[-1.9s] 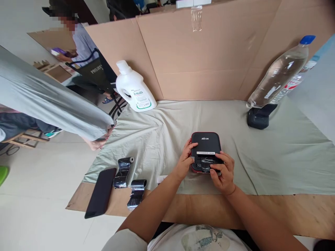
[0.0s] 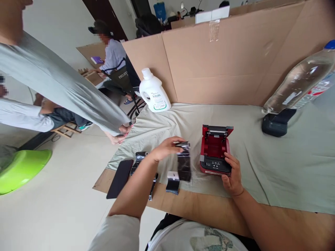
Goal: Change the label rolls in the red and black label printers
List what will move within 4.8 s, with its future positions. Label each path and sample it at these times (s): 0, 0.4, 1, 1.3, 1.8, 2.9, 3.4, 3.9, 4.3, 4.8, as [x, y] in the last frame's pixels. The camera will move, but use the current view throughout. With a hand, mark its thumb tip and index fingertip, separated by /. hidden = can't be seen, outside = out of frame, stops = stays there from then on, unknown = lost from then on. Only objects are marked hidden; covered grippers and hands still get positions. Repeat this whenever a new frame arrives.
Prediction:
red and black label printer: [215, 151] [214, 150] [215, 150] [218, 147] [217, 148] [216, 151] [215, 152] [211, 152] [169, 112] [166, 113]
black label roll with long tail: [184, 159] [155, 169] stops
black label roll: [139, 160] [139, 169] [172, 163] [217, 157] [216, 155] [215, 161] [215, 161] [209, 163] hidden hidden
left hand: [184, 152]/[186, 145] [152, 154]/[154, 148] [170, 160]/[178, 150] [219, 155]/[222, 149] [219, 146]/[220, 147] [207, 163]/[209, 152] [193, 147]/[193, 142] [197, 148]/[200, 141] [161, 110]/[165, 109] [155, 109]/[154, 107]
right hand: [223, 174]/[224, 159] [221, 172]/[222, 159] [222, 170]/[222, 159] [221, 171]/[223, 159] [218, 170]/[220, 162] [213, 170]/[225, 156] [235, 166]/[234, 153] [227, 166]/[227, 151] [213, 166]/[211, 156] [211, 167]/[208, 158]

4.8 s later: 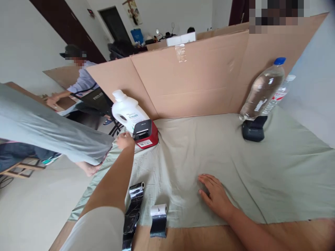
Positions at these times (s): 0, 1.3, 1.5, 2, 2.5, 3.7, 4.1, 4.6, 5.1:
small black label printer: [253, 130] [233, 139] [210, 167] [208, 178] [209, 181] [208, 180] stops
black label roll with short tail: [260, 122] [241, 132] [214, 160] [211, 185] [212, 195] [209, 195] [209, 194] [212, 191] [212, 191]
left hand: [132, 132]/[130, 130] [205, 181]/[202, 166] [199, 179]/[196, 164] [195, 176]/[194, 164] [195, 177]/[197, 165] [200, 174]/[199, 159] [199, 176]/[201, 159] [201, 178]/[200, 160] [201, 163]/[200, 165]
right hand: [201, 190]/[197, 179] [229, 147]/[245, 133] [209, 175]/[221, 153] [212, 184]/[214, 171] [214, 185]/[218, 184] [210, 182]/[217, 165] [208, 183]/[217, 165] [215, 177]/[217, 166] [218, 175]/[216, 167]

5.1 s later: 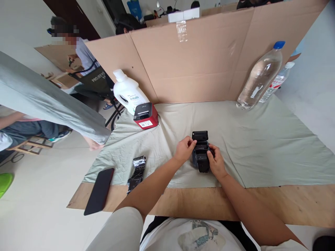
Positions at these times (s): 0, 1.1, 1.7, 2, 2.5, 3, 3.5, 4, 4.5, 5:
white label roll with dark tail: [154, 186] [154, 186] [154, 186] [154, 186] [154, 186] [154, 186] [154, 186] [177, 181] [204, 148] [204, 149]
black label roll with short tail: [202, 158] [202, 147] [204, 149] [204, 147] [186, 150] [147, 176] [149, 165] stops
left hand: [195, 140]/[195, 143] [200, 149]/[202, 143] [200, 151]/[202, 145] [201, 150]/[204, 143] [188, 153]/[189, 144] [148, 169]/[154, 163] [150, 158]/[153, 151] [176, 176]/[182, 172] [201, 149]/[204, 146] [204, 147]/[204, 148]
right hand: [209, 150]/[209, 145] [213, 150]/[209, 146] [214, 150]/[209, 146] [214, 150]/[209, 146] [214, 150]/[209, 146] [212, 150]/[209, 146] [211, 150]/[209, 146] [208, 151]/[209, 146] [206, 153]/[209, 145] [210, 155]/[204, 154]

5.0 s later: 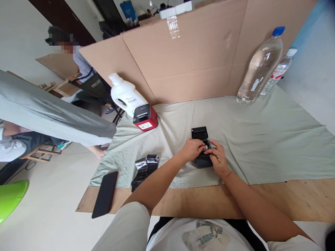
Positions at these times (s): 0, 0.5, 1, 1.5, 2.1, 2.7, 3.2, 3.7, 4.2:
red and black label printer: [145, 118] [145, 118] [145, 118] [145, 118] [145, 118] [145, 118] [148, 120] [195, 143] [196, 147]
small black label printer: [202, 151] [202, 152] [202, 152] [199, 151] [244, 108] [246, 111] stops
left hand: [204, 146]/[205, 147] [194, 146]/[195, 136] [199, 158]/[199, 148] [193, 161]/[192, 149] [201, 163]/[204, 154] [144, 132]/[147, 130] [136, 121]/[139, 117] [181, 153]/[179, 145] [182, 154]/[179, 141]
right hand: [211, 154]/[205, 153] [208, 156]/[207, 150] [204, 155]/[204, 148] [193, 163]/[201, 146] [237, 114]/[249, 104] [173, 120]/[174, 111] [154, 135]/[158, 119] [204, 172]/[208, 154] [200, 170]/[203, 151]

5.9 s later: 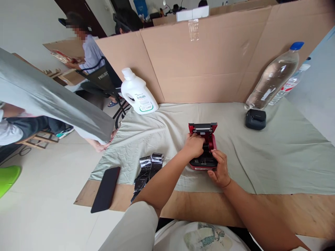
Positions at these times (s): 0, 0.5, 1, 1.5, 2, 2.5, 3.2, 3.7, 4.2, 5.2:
red and black label printer: [204, 147] [202, 147] [202, 147] [202, 147] [202, 146] [203, 146] [203, 149] [203, 149] [204, 150] [150, 116]
black label roll: [204, 149] [158, 156] [132, 170] [134, 165] stops
black label roll with short tail: [156, 163] [156, 163] [156, 163] [176, 173] [207, 156] [205, 156] [204, 156] [204, 156] [205, 159] hidden
left hand: [202, 149]/[206, 146] [159, 151]/[161, 143] [136, 164]/[141, 155] [172, 169]/[179, 163] [205, 150]/[207, 144] [209, 143]/[209, 143] [196, 163]/[196, 149] [195, 163]/[195, 151] [192, 153]/[190, 142] [140, 113]/[137, 111]
right hand: [210, 171]/[213, 154] [209, 170]/[212, 153] [208, 168]/[211, 153] [208, 167]/[211, 154] [207, 167]/[213, 152] [206, 167]/[209, 156] [205, 167]/[213, 152] [205, 167]/[214, 151] [220, 155]/[214, 146] [203, 162]/[199, 154]

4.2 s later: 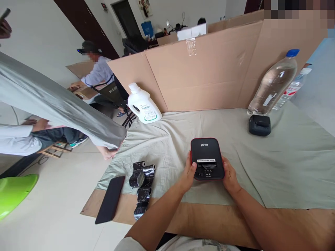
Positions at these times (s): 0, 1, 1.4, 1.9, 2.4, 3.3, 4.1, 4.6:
red and black label printer: [207, 158] [154, 125] stops
small black label printer: [260, 125] [260, 125] [260, 125] [249, 126] [205, 161] stops
left hand: [194, 161]/[192, 150] [144, 122]/[142, 121] [198, 152]/[198, 145] [203, 163]/[203, 154] [196, 159]/[199, 151] [199, 158]/[198, 146] [198, 160]/[200, 147] [199, 148]/[197, 147]
right hand: [223, 163]/[217, 154] [206, 171]/[202, 163] [221, 148]/[221, 142] [243, 132]/[253, 123] [203, 173]/[207, 160] [211, 162]/[216, 150] [212, 161]/[217, 151] [213, 159]/[216, 153]

